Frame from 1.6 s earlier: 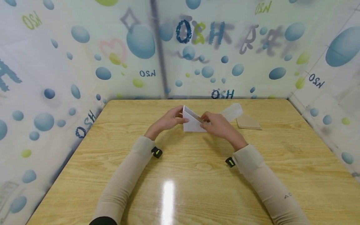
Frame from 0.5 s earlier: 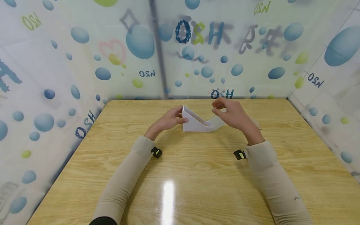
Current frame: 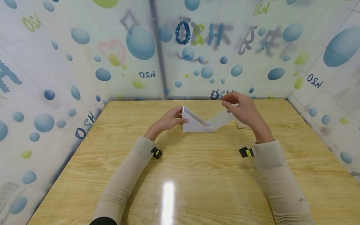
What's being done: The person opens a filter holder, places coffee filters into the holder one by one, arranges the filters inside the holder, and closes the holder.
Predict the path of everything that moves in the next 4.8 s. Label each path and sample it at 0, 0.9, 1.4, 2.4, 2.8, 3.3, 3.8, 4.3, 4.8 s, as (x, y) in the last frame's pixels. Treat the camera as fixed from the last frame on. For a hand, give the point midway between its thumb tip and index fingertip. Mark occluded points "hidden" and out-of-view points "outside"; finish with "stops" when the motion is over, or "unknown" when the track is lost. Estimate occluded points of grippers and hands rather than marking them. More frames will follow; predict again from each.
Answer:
brown paper coffee filter: (241, 124) (241, 124) (241, 124) (248, 123) (248, 123) (247, 123) (248, 122) (249, 122) (249, 118)
right hand: (220, 101) (241, 96) (247, 111) (250, 125) (250, 126) (250, 124) (253, 121) (255, 122) (253, 117)

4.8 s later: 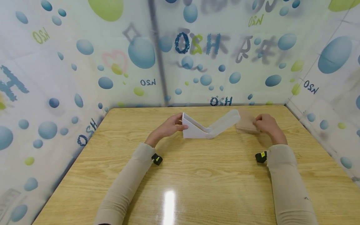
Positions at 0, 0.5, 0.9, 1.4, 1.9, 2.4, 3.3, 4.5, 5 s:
brown paper coffee filter: (246, 122) (246, 116) (247, 113) (246, 109) (245, 103) (245, 101) (242, 99) (240, 97) (239, 97)
right hand: (252, 122) (251, 119) (250, 117) (250, 113) (251, 107) (251, 105) (249, 103) (248, 101) (246, 100)

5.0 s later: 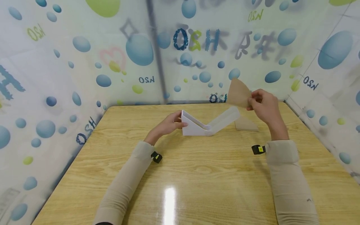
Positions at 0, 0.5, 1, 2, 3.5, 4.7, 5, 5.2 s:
brown paper coffee filter: (238, 94) (233, 97) (230, 98) (229, 98) (226, 99) (218, 103) (215, 104) (213, 105)
right hand: (245, 98) (241, 100) (238, 100) (237, 100) (234, 101) (226, 103) (223, 104) (222, 105)

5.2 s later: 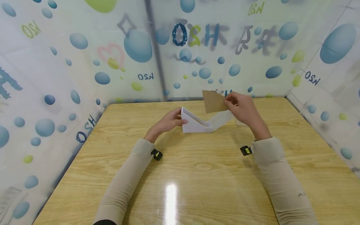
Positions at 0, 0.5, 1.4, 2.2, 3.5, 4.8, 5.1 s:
brown paper coffee filter: (213, 102) (211, 104) (209, 106) (206, 112) (203, 115) (201, 116) (200, 117)
right hand: (222, 102) (220, 104) (216, 105) (213, 108) (212, 111) (210, 111) (208, 112)

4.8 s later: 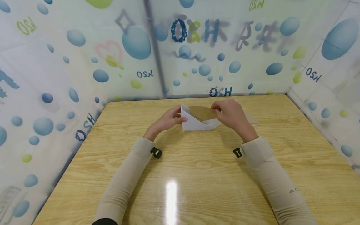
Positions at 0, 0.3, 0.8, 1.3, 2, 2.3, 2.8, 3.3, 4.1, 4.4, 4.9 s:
brown paper coffee filter: (201, 114) (200, 115) (197, 116) stops
right hand: (210, 109) (208, 110) (203, 113) (203, 114) (201, 115) (199, 117) (200, 117) (201, 118) (199, 114) (201, 110) (216, 98)

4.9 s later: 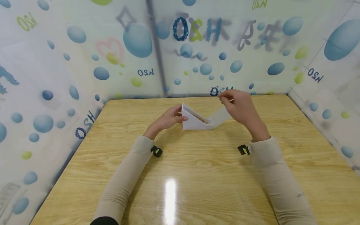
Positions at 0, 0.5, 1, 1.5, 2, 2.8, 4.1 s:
right hand: (218, 98) (236, 88) (251, 87) (254, 94) (259, 96) (260, 105) (259, 116)

